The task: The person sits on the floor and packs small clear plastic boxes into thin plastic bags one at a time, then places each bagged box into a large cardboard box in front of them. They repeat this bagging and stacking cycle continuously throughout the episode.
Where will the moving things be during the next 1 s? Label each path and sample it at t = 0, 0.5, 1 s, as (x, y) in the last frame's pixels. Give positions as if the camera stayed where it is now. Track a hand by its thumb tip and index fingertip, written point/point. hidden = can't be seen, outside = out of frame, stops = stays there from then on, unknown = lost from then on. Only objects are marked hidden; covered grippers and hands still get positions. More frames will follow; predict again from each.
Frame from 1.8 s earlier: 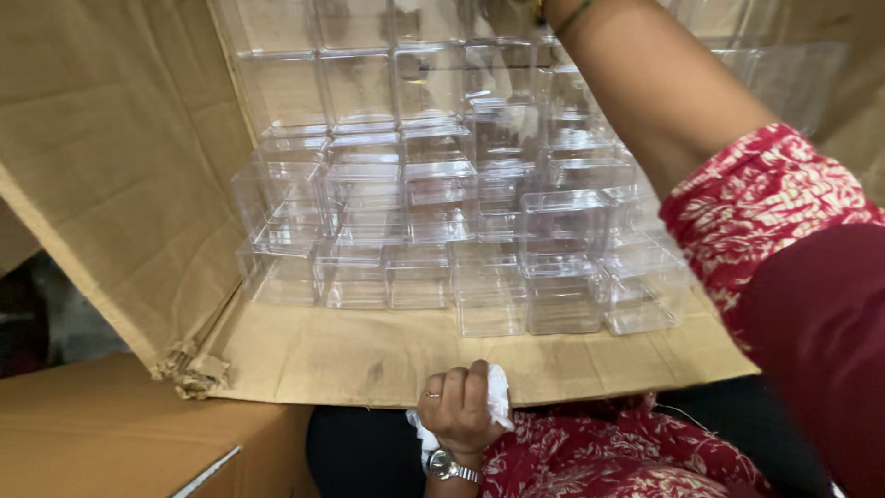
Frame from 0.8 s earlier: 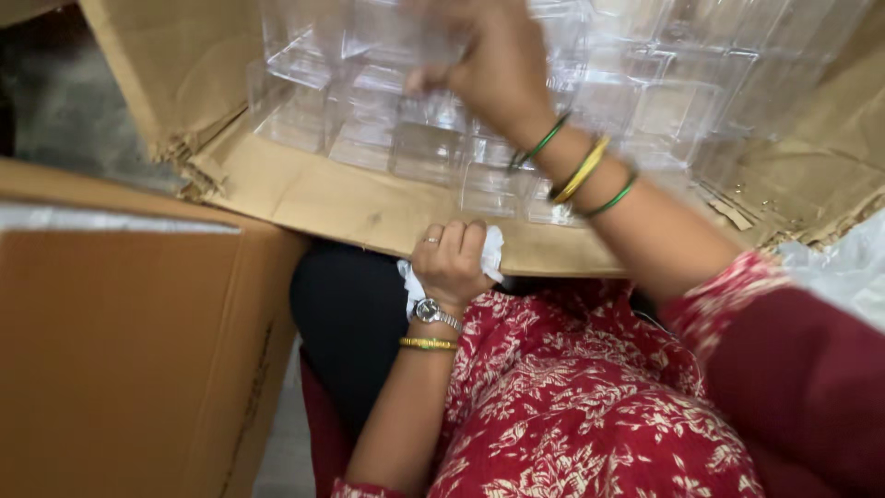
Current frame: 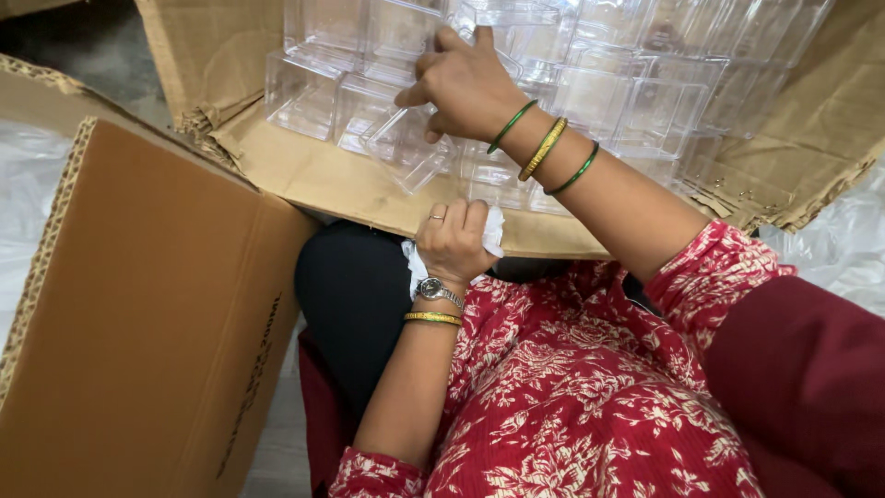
clear plastic box: (411, 147) (361, 141) (361, 141)
clear plastic box: hidden (444, 115) (429, 136)
right hand: (434, 140)/(404, 103) (457, 115)/(426, 65) (446, 146)/(439, 91)

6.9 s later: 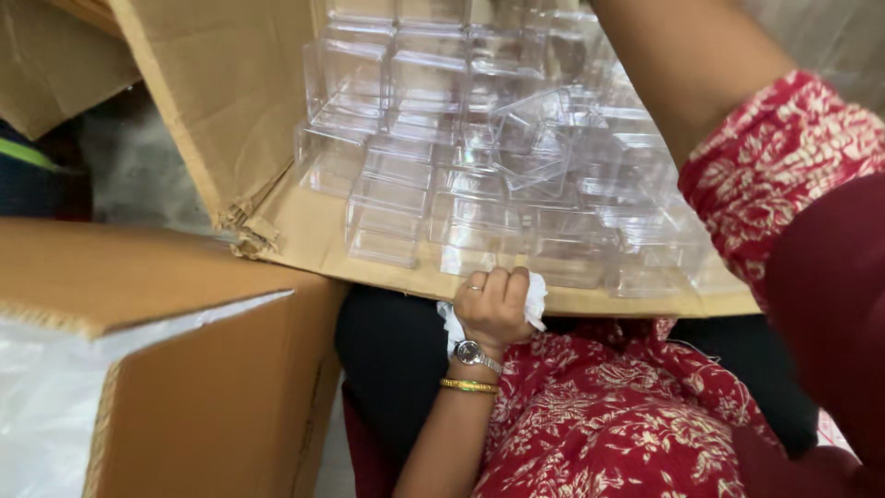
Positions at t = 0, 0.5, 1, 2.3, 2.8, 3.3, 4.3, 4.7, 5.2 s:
white cloth: (534, 300) (523, 306) (508, 286) (526, 297) (535, 310) (514, 295) (621, 376) (601, 346) (591, 350)
clear plastic box: hidden hidden (653, 190) (638, 203) stops
bunch of thin plastic bags: hidden hidden hidden hidden hidden (532, 260) (663, 400) (659, 403) (649, 414)
left hand: (529, 282)/(520, 269) (520, 291)/(511, 271) (512, 268)/(503, 262) (525, 282)/(515, 268) (518, 290)/(520, 277) (519, 268)/(503, 267) (668, 366)/(688, 312) (674, 356)/(661, 309) (660, 360)/(647, 327)

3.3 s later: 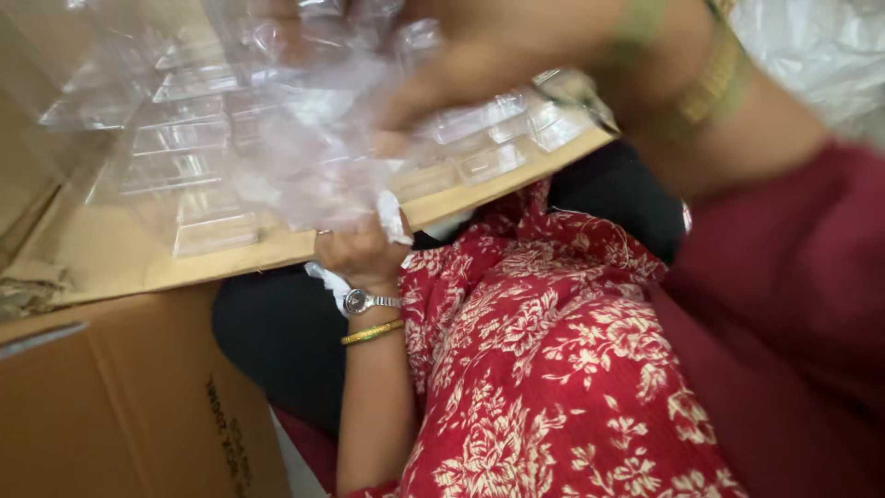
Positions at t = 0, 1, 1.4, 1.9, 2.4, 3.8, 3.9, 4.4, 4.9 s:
white cloth: (391, 219) (489, 244) (470, 227) (466, 235) (472, 222) (469, 180) (464, 189) (490, 215) (488, 221)
bunch of thin plastic bags: (315, 152) (543, 252) (546, 257) (545, 272) (557, 274) (558, 247) (561, 259) (561, 281) (562, 257)
clear box in thin plastic bag: hidden hidden hidden hidden hidden (557, 176) (560, 189) (574, 249) (655, 170)
left hand: (384, 189)/(369, 194) (515, 211)/(532, 157) (539, 207)/(514, 167) (532, 216)/(510, 191) (519, 208)/(500, 196) (505, 165)/(506, 156) (501, 172)/(502, 166) (527, 207)/(521, 208) (531, 201)/(519, 176)
right hand: (433, 139)/(376, 52) (557, 217)/(558, 194) (573, 202)/(561, 171) (550, 203)/(534, 179) (569, 179)/(568, 165) (607, 126)/(594, 99) (612, 138)/(588, 100) (568, 206)/(540, 214) (689, 156)/(686, 153)

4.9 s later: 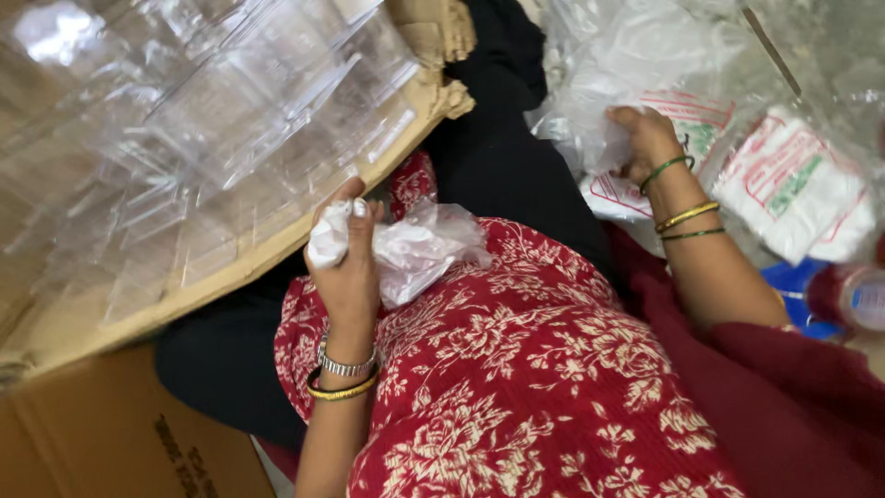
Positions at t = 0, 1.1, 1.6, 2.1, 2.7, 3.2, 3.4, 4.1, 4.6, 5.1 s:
white cloth: (330, 234) (295, 240) (257, 238) (218, 164) (197, 172) (302, 192) (369, 192) (329, 199) (304, 202) (311, 210)
bunch of thin plastic bags: (426, 249) (389, 242) (377, 252) (327, 201) (334, 210) (373, 269) (401, 270) (406, 239) (400, 237) (406, 233)
clear box in thin plastic bag: hidden hidden hidden hidden (227, 138) (408, 231) (465, 264) (600, 3) outside outside
left hand: (365, 206)/(358, 185) (339, 207)/(323, 197) (280, 212)/(288, 204) (248, 146)/(240, 148) (222, 140)/(234, 136) (333, 168)/(348, 171) (388, 173)/(395, 176) (360, 177)/(353, 155) (340, 179)/(329, 163) (347, 184)/(341, 183)
right hand: (613, 102)/(617, 99) (376, 175)/(356, 154) (363, 148)/(371, 171) (283, 76)/(270, 38) (284, 68)/(259, 52) (419, 133)/(397, 155) (451, 189)/(445, 197) (605, 8)/outside (397, 170)/(393, 157) (397, 155)/(397, 161)

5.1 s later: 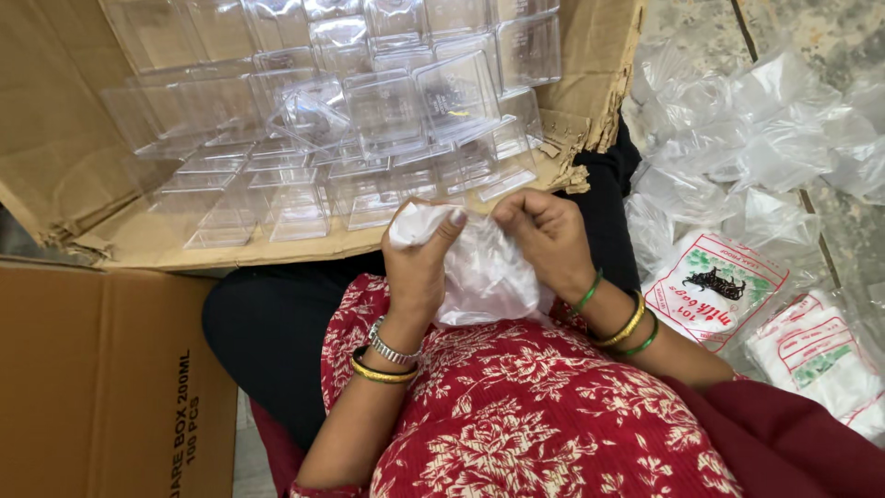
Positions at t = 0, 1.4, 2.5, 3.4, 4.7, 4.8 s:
white cloth: (416, 224) (377, 171) (433, 224) (383, 214) (361, 161) (368, 169)
bunch of thin plastic bags: (484, 274) (489, 244) (469, 275) (449, 273) (447, 250) (451, 256)
clear box in thin plastic bag: hidden (489, 141) (732, 152) (732, 174) stops
clear box in thin plastic bag: hidden hidden hidden hidden (441, 131) (456, 163)
left hand: (458, 215)/(449, 212) (450, 164)/(462, 122) (467, 213)/(477, 185) (427, 200)/(420, 189) (397, 153)/(403, 158) (405, 159)/(414, 165)
right hand: (502, 208)/(497, 213) (569, 96)/(539, 66) (732, 166)/(755, 157) (485, 201)/(484, 184) (480, 122)/(458, 93) (498, 143)/(467, 127)

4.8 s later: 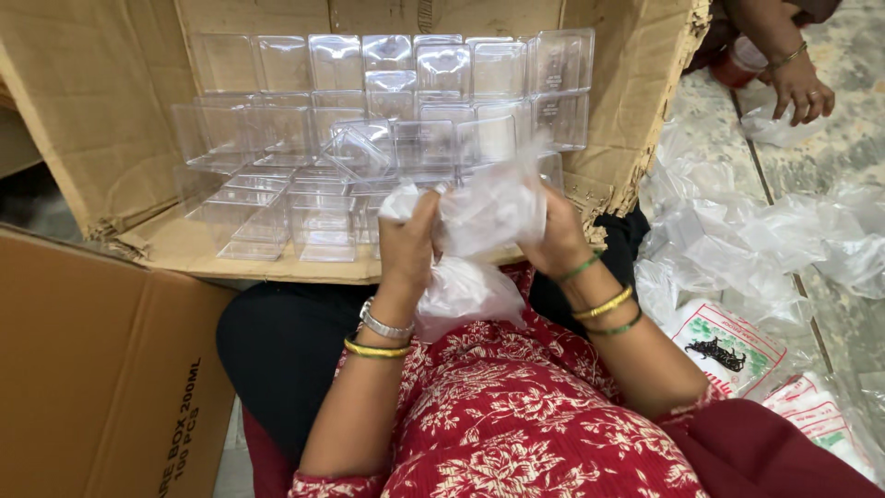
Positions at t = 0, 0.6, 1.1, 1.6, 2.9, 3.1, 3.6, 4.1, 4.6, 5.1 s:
white cloth: (400, 203) (465, 228) (468, 243) (438, 235) (470, 221) (466, 220) (465, 228) (505, 253) (459, 235) (450, 233)
bunch of thin plastic bags: (467, 293) (490, 301) (488, 301) (496, 308) (499, 261) (504, 267) (511, 337) (488, 340) (510, 284) (510, 313)
clear box in thin plastic bag: (494, 208) (665, 208) (708, 222) (719, 238) (719, 238) (719, 238) (719, 238) (719, 238) hidden hidden
clear box in thin plastic bag: hidden hidden hidden hidden (503, 212) (517, 227) (534, 270) (562, 351) (722, 228) (715, 227)
left hand: (436, 198)/(443, 204) (499, 237)/(484, 217) (499, 243)/(500, 228) (483, 236)/(477, 225) (477, 215)/(463, 210) (489, 213)/(473, 202) (505, 231)/(507, 235) (529, 244)/(523, 254) (489, 229)/(496, 221) (488, 223)/(492, 212)
right hand: (522, 193)/(495, 176) (717, 206)/(709, 206) (697, 221)/(728, 209) (529, 250)/(525, 241) (525, 201)/(511, 179) (544, 204)/(534, 184) (580, 227)/(546, 212) (584, 296)/(539, 287) (752, 232)/(740, 233) (581, 231)/(577, 227)

